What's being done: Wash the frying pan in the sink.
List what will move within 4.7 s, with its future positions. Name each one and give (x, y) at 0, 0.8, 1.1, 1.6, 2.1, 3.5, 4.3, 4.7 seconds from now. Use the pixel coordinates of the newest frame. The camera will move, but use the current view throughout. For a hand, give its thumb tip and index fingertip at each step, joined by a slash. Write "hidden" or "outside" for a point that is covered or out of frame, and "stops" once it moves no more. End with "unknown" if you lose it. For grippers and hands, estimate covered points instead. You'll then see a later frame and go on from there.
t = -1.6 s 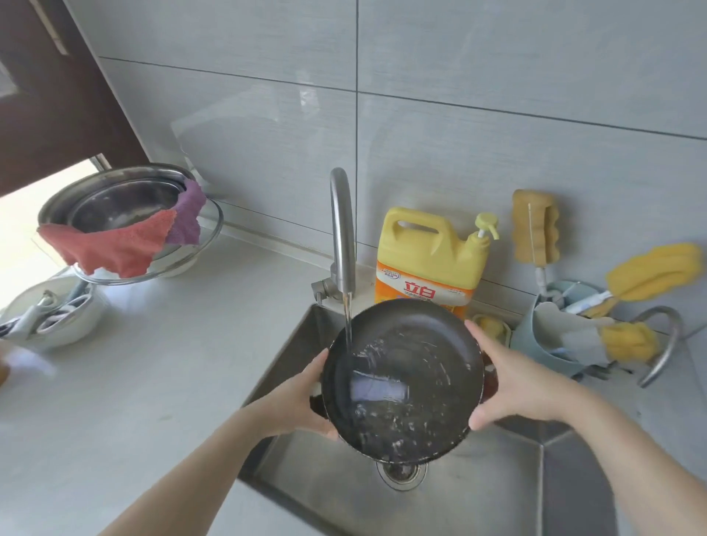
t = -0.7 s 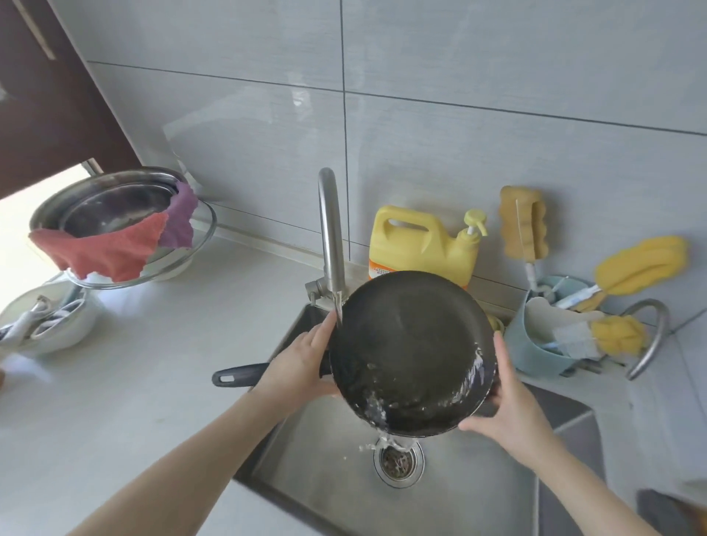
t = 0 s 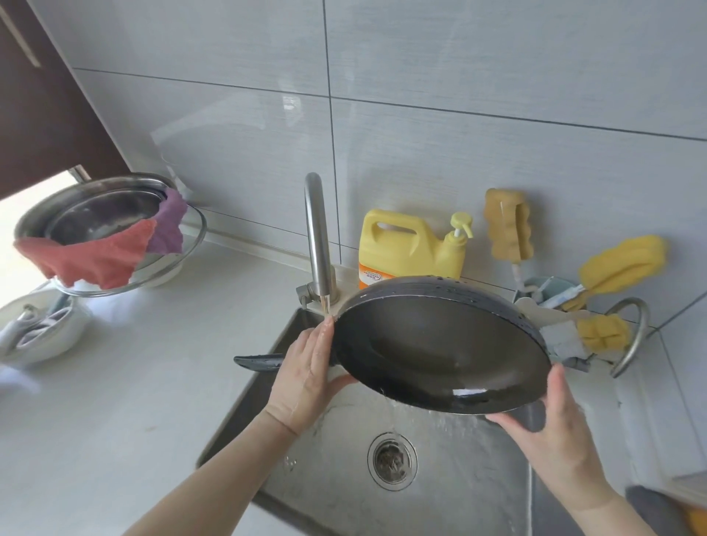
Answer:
black frying pan: (439, 346) (351, 415) (344, 381) (391, 385) (372, 375) (364, 376) (349, 369) (363, 371)
left hand: (361, 371)/(331, 308) (267, 419)/(303, 389) (269, 402)/(303, 328) (312, 429)/(334, 347) (304, 406)/(323, 321) (309, 412)/(273, 348) (299, 407)/(257, 359) (312, 399)/(272, 348)
right hand: (483, 419)/(521, 352) (413, 477)/(407, 393) (386, 476)/(418, 375) (450, 447)/(453, 335) (421, 455)/(447, 352) (417, 445)/(446, 355) (405, 424)/(424, 341) (416, 432)/(438, 343)

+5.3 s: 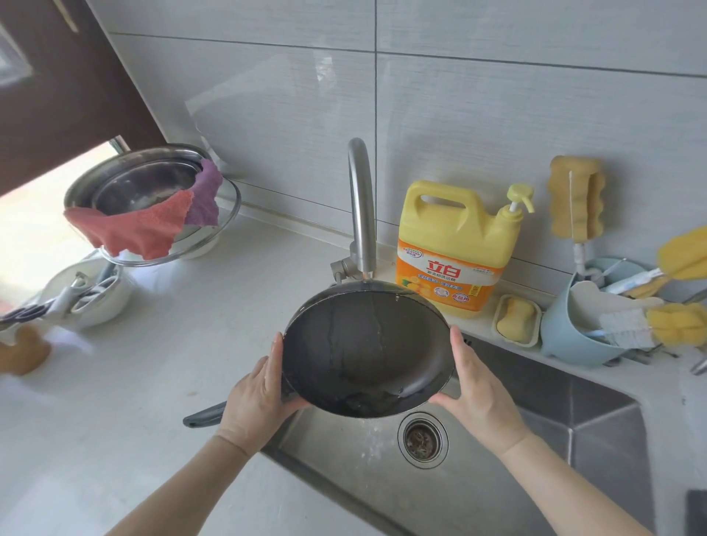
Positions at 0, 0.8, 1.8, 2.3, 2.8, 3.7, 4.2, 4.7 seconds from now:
black frying pan: (367, 350) (419, 359) (362, 352) (398, 354) (398, 353) (454, 347) (421, 361) (392, 406)
left hand: (319, 396)/(276, 335) (362, 397)/(327, 317) (316, 388)/(272, 320) (343, 392)/(305, 327) (341, 389)/(302, 313) (382, 385)/(354, 306) (364, 405)/(339, 315) (311, 416)/(348, 362)
right hand: (426, 402)/(452, 323) (474, 428)/(511, 336) (423, 400)/(453, 323) (454, 415)/(489, 326) (454, 418)/(483, 325) (506, 425)/(549, 332) (477, 424)/(508, 325) (463, 471)/(451, 382)

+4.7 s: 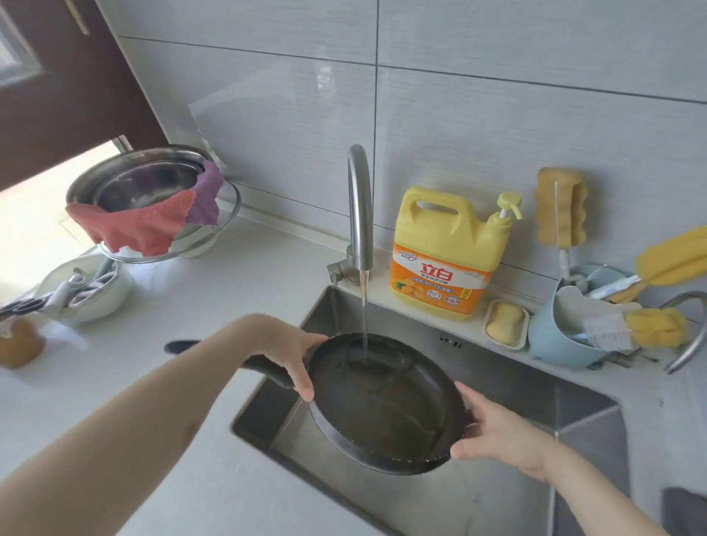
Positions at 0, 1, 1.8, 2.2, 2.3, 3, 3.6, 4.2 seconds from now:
black frying pan: (384, 402) (407, 391) (428, 367) (393, 375) (392, 365) (469, 333) (523, 310) (502, 412)
left hand: (306, 409)/(342, 359) (316, 404)/(361, 352) (346, 410)/(357, 323) (318, 382)/(352, 311) (321, 375)/(353, 292) (396, 358)/(364, 288) (404, 332)/(371, 273) (431, 434)/(440, 345)
right hand: (451, 464)/(442, 380) (481, 456)/(471, 352) (502, 430)/(493, 308) (451, 464)/(459, 363) (438, 456)/(461, 356) (527, 406)/(595, 336) (609, 375)/(679, 336) (549, 497)/(599, 408)

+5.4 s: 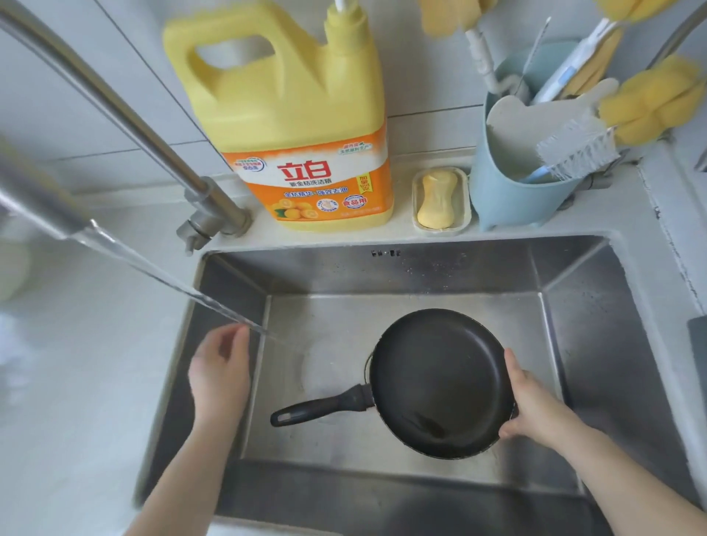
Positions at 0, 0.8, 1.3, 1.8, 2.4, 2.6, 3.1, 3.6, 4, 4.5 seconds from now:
left hand: (242, 332)/(245, 328) (326, 312)/(287, 285) (382, 432)/(376, 343) (353, 439)/(336, 318) unknown
right hand: (495, 435)/(508, 344) (495, 439)/(503, 345) (495, 437)/(505, 339) (518, 453)/(526, 313) unknown

